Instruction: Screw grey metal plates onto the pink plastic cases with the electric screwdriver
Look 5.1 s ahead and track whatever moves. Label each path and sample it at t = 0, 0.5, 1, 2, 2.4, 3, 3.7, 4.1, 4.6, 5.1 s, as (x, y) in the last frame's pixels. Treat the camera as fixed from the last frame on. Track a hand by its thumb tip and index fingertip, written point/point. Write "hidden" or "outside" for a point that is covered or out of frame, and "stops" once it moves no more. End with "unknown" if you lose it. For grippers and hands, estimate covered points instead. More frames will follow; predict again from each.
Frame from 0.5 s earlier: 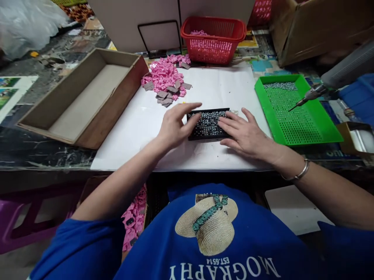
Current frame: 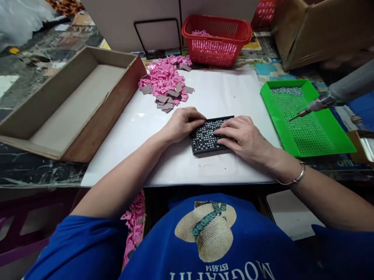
right hand: (218, 137)/(215, 135) (225, 131)/(222, 132) (226, 131)/(221, 131) (227, 140)/(219, 133) (223, 132)/(216, 127) (220, 140)/(214, 133) (231, 137)/(230, 137) (221, 132)/(221, 134) (226, 137)/(230, 136) (218, 139)/(219, 139)

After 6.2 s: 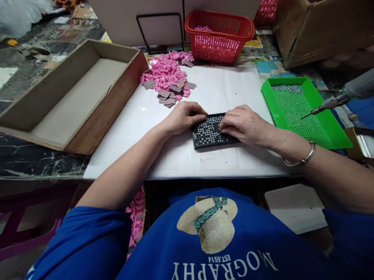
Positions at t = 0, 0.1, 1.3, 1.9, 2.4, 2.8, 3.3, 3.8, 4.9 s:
left hand: (205, 118)/(207, 118) (205, 117)/(207, 118) (206, 117)/(207, 118) (206, 117)/(207, 118) (206, 117)/(207, 118) (215, 120)/(218, 115) (223, 162)/(236, 133) (220, 165)/(234, 137) (230, 152)/(236, 122)
right hand: (222, 128)/(221, 131) (222, 131)/(221, 134) (221, 132)/(222, 134) (219, 133)/(221, 134) (231, 146)/(221, 125) (242, 126)/(234, 111) (237, 130)/(229, 116) (236, 130)/(227, 117) (236, 131)/(226, 118)

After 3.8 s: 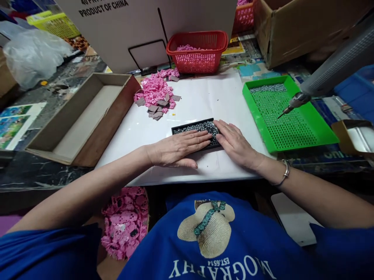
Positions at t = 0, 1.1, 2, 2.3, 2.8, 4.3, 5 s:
left hand: (199, 170)/(214, 142) (209, 157)/(215, 128) (200, 134)/(213, 109) (201, 133)/(217, 109) (202, 134)/(219, 113) (197, 172)/(211, 141) (189, 168)/(205, 138)
right hand: (216, 136)/(211, 123) (216, 136)/(210, 124) (213, 129)/(214, 114) (219, 124)/(214, 115) (219, 124)/(213, 117) (213, 128)/(210, 124) (214, 126)/(210, 124)

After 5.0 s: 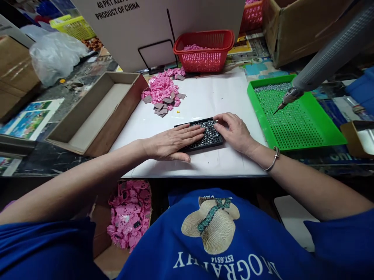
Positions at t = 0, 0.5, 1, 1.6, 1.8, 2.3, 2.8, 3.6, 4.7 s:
left hand: (191, 163)/(208, 135) (207, 160)/(216, 138) (209, 160)/(219, 142) (210, 165)/(220, 134) (205, 170)/(219, 144) (204, 160)/(216, 133) (208, 168)/(219, 138) (202, 165)/(216, 139) (187, 176)/(197, 139)

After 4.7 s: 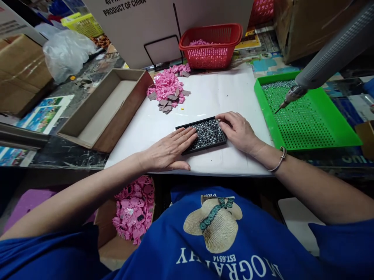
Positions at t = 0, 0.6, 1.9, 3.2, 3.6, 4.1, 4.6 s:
left hand: (189, 173)/(200, 136) (199, 173)/(214, 139) (210, 163)/(219, 142) (213, 141)/(226, 119) (213, 155)/(222, 135) (217, 156)/(220, 129) (220, 165)/(223, 135)

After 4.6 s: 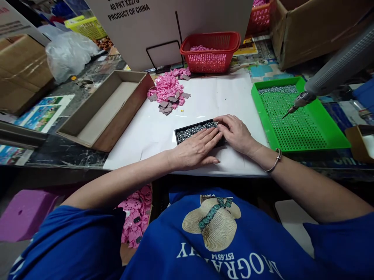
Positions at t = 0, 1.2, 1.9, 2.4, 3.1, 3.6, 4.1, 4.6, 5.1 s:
left hand: (218, 165)/(222, 136) (196, 163)/(203, 140) (197, 166)/(198, 135) (202, 165)/(207, 136) (212, 160)/(209, 131) (198, 166)/(214, 146) (211, 161)/(216, 131) (195, 147)/(203, 130) (192, 125)/(196, 123)
right hand: (218, 126)/(212, 123) (219, 126)/(213, 124) (218, 127)/(213, 124) (218, 126)/(213, 124) (218, 127)/(212, 124) (218, 127)/(212, 125) (218, 126)/(212, 124) (218, 127)/(212, 124) (213, 136)/(212, 127)

